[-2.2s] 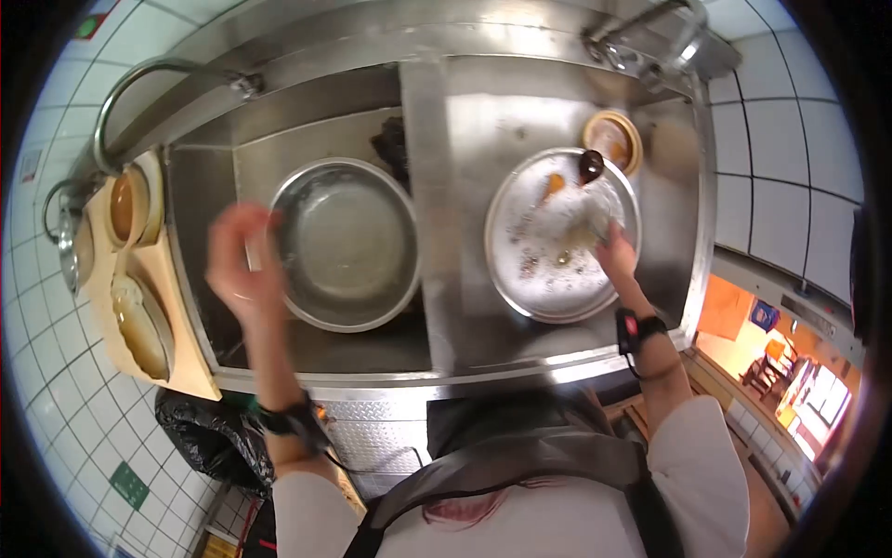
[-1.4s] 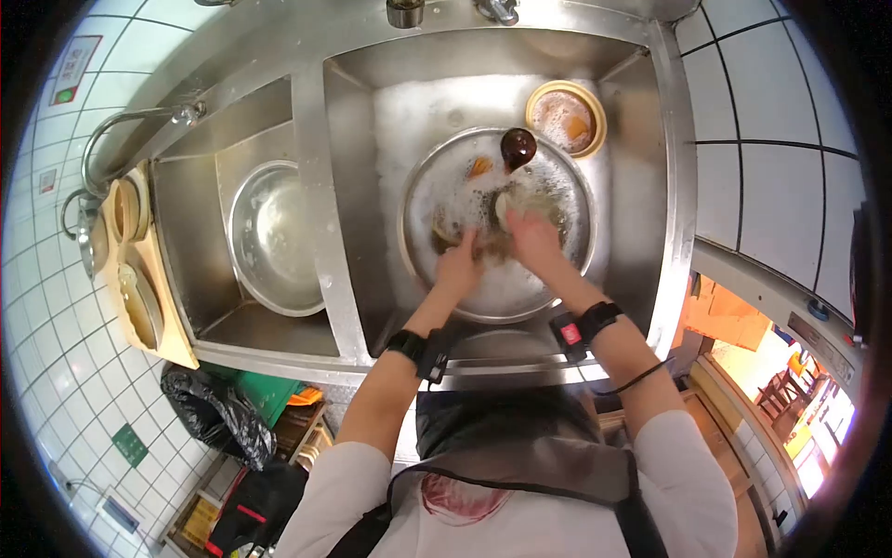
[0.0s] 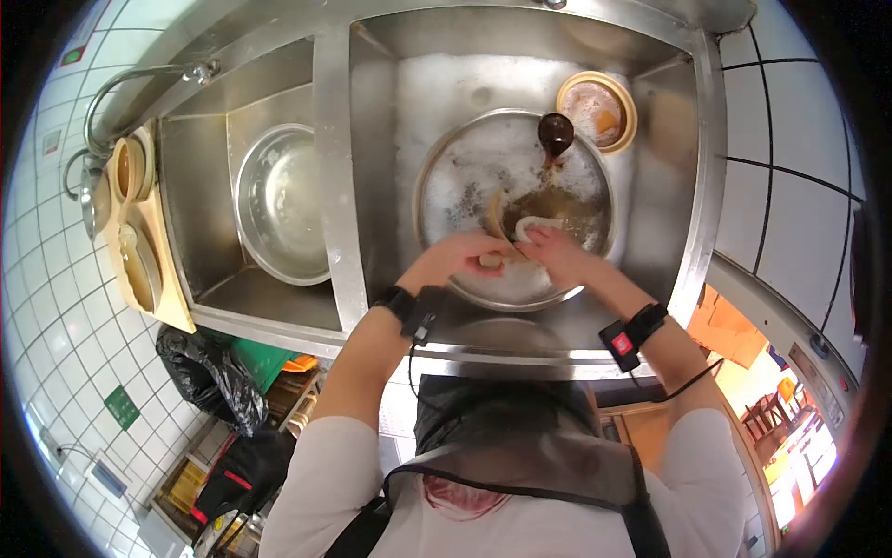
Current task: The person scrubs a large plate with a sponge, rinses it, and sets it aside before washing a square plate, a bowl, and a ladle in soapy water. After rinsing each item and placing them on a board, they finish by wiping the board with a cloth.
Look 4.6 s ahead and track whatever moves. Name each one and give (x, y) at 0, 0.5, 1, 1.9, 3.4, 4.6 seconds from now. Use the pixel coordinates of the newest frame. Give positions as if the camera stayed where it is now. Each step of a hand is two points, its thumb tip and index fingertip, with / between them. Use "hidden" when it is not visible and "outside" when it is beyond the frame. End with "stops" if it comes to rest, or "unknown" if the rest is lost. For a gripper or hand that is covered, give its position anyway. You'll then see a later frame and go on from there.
beige clay pot with handle: (527, 223) (528, 198) (510, 208) (493, 222) (494, 205) (520, 216)
white and teal dishcloth: (535, 229) (518, 203) (477, 211) (471, 204) (551, 196) (526, 160)
left hand: (508, 249)/(508, 253) (525, 254)/(521, 257) (498, 270)/(490, 274) (477, 264)/(474, 263) (453, 247)/(445, 226) (513, 272)/(509, 239)
right hand: (543, 265)/(531, 251) (516, 221)/(511, 219) (483, 214)/(482, 193) (486, 217)/(467, 206) (566, 193)/(560, 179) (518, 142)/(512, 132)

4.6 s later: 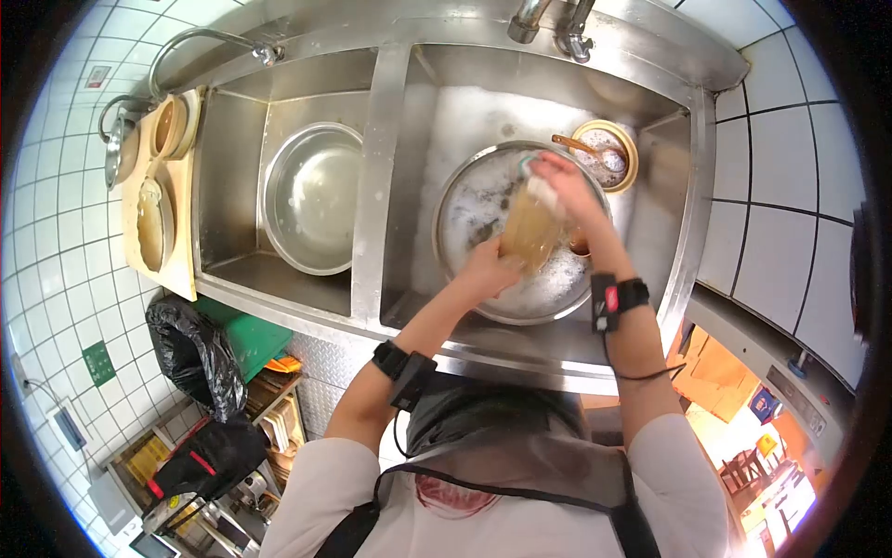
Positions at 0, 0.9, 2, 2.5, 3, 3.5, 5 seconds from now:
beige clay pot with handle: (531, 227) (292, 190) (296, 175) (194, 177) (139, 148) (154, 128) (160, 122)
white and teal dishcloth: (541, 184) (546, 247) (482, 246) (469, 240) (439, 230) (457, 238) (595, 278)
wooden ladle with dark bowl: (591, 152) (591, 152) (591, 152) (591, 152) (591, 152) (591, 152) (618, 125)
left hand: (520, 273)/(519, 248) (315, 256)/(316, 238) (303, 206)/(305, 207) (197, 223)/(209, 213) (154, 181)/(147, 168) (158, 160)/(146, 143) (588, 129)/(583, 126)
right hand: (536, 167)/(532, 160) (556, 248)/(560, 230) (484, 244)/(503, 225) (472, 237)/(486, 217) (440, 227)/(453, 206) (459, 239)/(475, 216) (601, 284)/(612, 263)

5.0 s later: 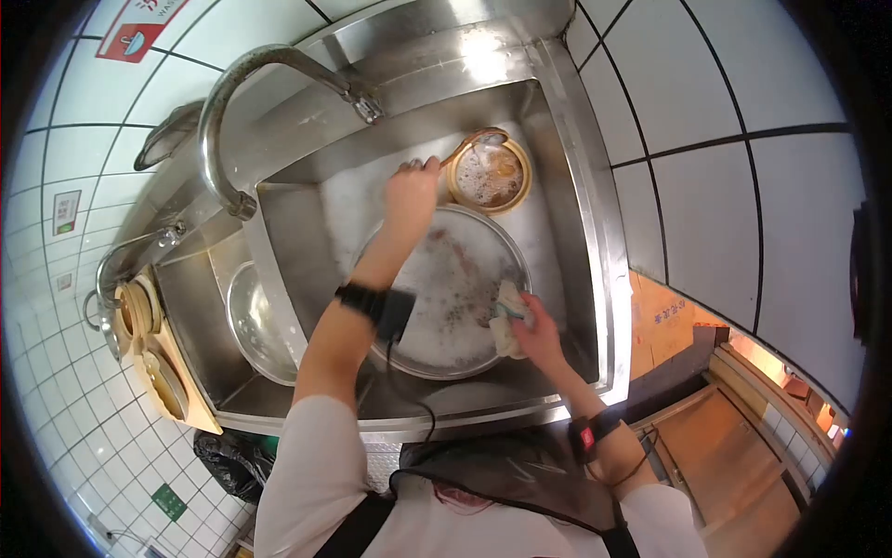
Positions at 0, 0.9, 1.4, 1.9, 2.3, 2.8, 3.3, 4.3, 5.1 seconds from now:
beige clay pot with handle: (489, 172) (490, 161) (445, 225) (441, 298) (441, 294) (441, 298) (438, 289) (432, 293) (433, 320)
white and teal dishcloth: (509, 318) (532, 316) (488, 305) (410, 331) (414, 312) (454, 293) (442, 292) (416, 290) (396, 322)
left hand: (434, 175)/(427, 174) (451, 186)/(442, 184) (412, 280)/(407, 278) (412, 353)/(409, 346) (429, 346)/(425, 345) (440, 342)/(438, 338) (434, 353)/(430, 350) (433, 339)/(433, 330) (408, 364)/(407, 358)
right hand: (517, 321)/(522, 294) (538, 322)/(542, 298) (498, 311)/(507, 279) (418, 338)/(403, 322) (419, 328)/(426, 306) (447, 326)/(444, 307) (418, 323)/(405, 313) (418, 299)/(427, 283) (401, 356)/(386, 347)

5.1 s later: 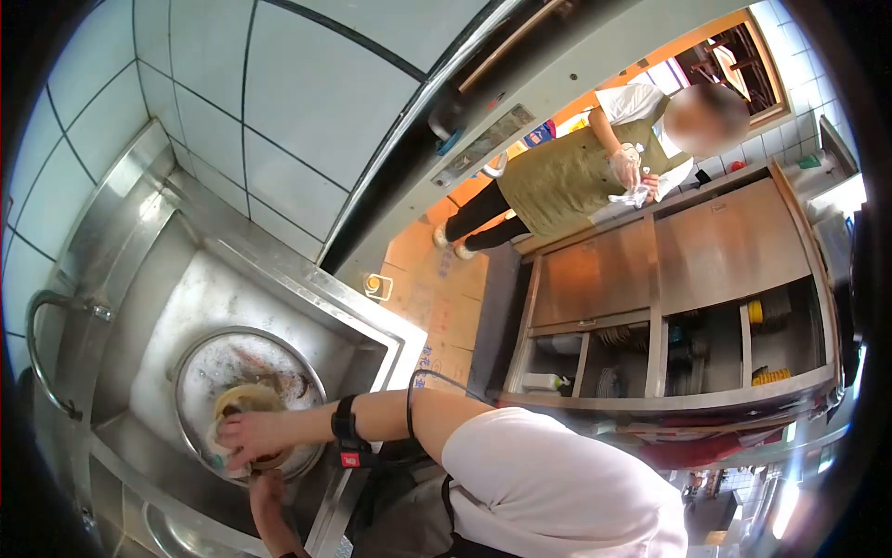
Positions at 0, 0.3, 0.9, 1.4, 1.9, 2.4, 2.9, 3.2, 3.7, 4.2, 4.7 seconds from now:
beige clay pot with handle: (252, 424) (274, 437) (240, 433) (234, 417) (223, 422) (234, 430) (236, 401) (250, 419) (216, 437) outside (194, 545)
white and teal dishcloth: (223, 442) (225, 436) (242, 423) (252, 408) (272, 392) (234, 402) (245, 422) (242, 372) (242, 381) (263, 436) (259, 483)
left hand: (275, 470)/(270, 468) (283, 472)/(279, 463) (276, 445)/(277, 448) (265, 449)/(251, 448) (247, 444)/(245, 444) (267, 445)/(244, 436) (261, 419)/(262, 414) (242, 422)/(254, 425) (215, 464)/(218, 438) unknown
right hand: (251, 463)/(234, 464) (233, 431)/(226, 432) (231, 416)/(227, 405) (253, 405)/(248, 404) (254, 372)/(251, 361) (240, 395)/(227, 389) (256, 424)/(248, 415) (239, 374)/(246, 377) (249, 402)/(260, 372) (272, 436)/(255, 421) (270, 488)/(254, 473)

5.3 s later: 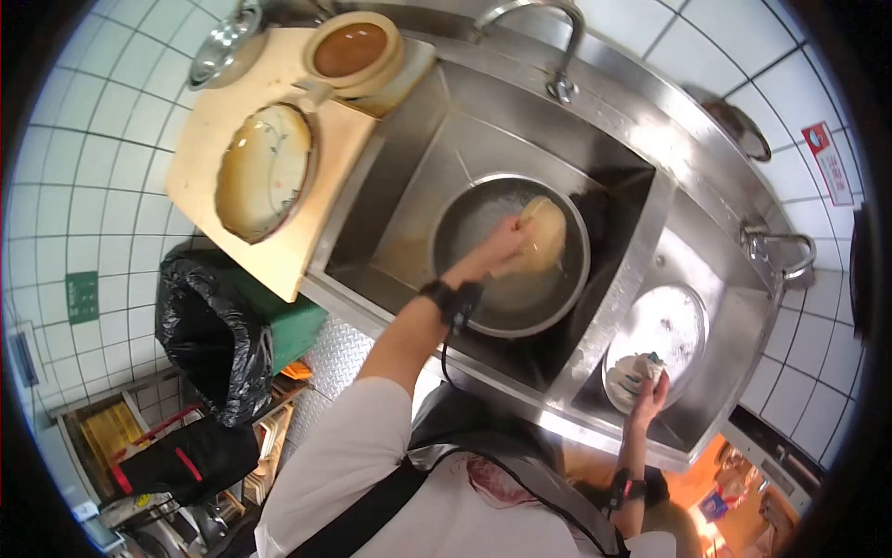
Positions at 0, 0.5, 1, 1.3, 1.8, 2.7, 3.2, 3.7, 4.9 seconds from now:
beige clay pot with handle: (539, 234) (460, 197) (438, 185) (353, 35) (344, 36) (357, 37) stops
white and teal dishcloth: (636, 374) (646, 354) (640, 347) (645, 350) (652, 362) (661, 382) (657, 379) (657, 381) (661, 359)
left hand: (541, 233)/(541, 229) (396, 175)/(428, 173) (382, 161)/(409, 159) (376, 31)/(361, 22) (372, 58)/(361, 47) (418, 107)/(419, 37) (431, 131)/(444, 67) (453, 137)/(460, 74) (666, 340)/(645, 331)
right hand: (649, 378)/(657, 365) (658, 360)/(668, 345) (653, 352)/(662, 337) (657, 357)/(667, 341) (663, 369)/(672, 356) (670, 388)/(679, 376) (666, 386)/(675, 373) (664, 390)/(673, 380) (665, 349)/(662, 342)

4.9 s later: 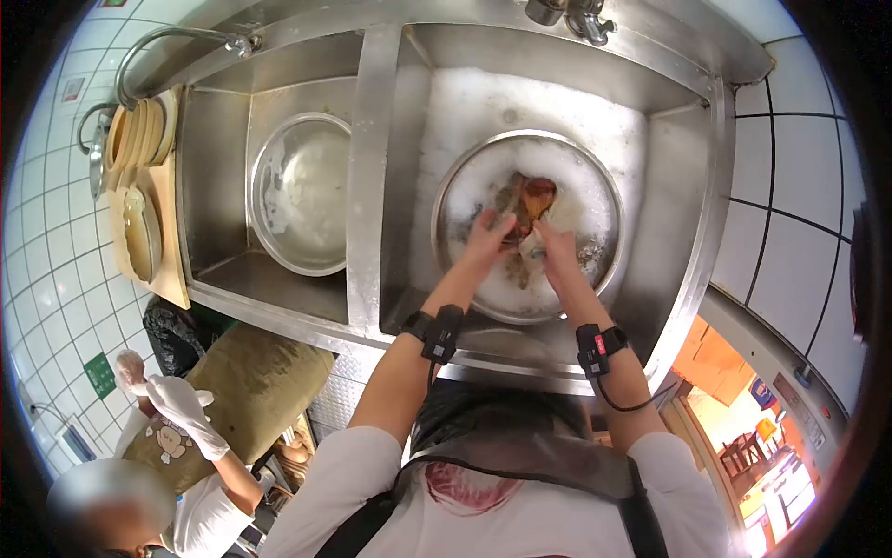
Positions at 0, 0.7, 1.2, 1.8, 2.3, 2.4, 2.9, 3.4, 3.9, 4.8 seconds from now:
white and teal dishcloth: (537, 243) (520, 212) (536, 205) (550, 198) (542, 212) (558, 215) (540, 234) (549, 201) (527, 232) (478, 253)
wooden ladle with dark bowl: (527, 206) (498, 195) (484, 231) (526, 208) (434, 199) (318, 185) (292, 226) stops
brown wooden ladle: hidden hidden hidden hidden hidden hidden (554, 298) (516, 243) (508, 237) (435, 212)
left hand: (514, 217)/(495, 212) (489, 196)/(471, 189) (477, 246)/(468, 251) (507, 233)/(503, 252) (413, 256)/(413, 258) (317, 245)/(320, 254) (404, 222)/(407, 207) (525, 259)/(527, 275) (496, 257)/(487, 254) (417, 202)/(426, 192)
right hand: (534, 227)/(535, 218) (502, 234)/(510, 212) (536, 229)/(540, 210) (541, 203)/(535, 200) (558, 217)/(563, 190) (570, 225)/(578, 203) (538, 256)/(538, 244) (534, 216)/(540, 208) (528, 246)/(515, 224) (461, 276)/(466, 254)

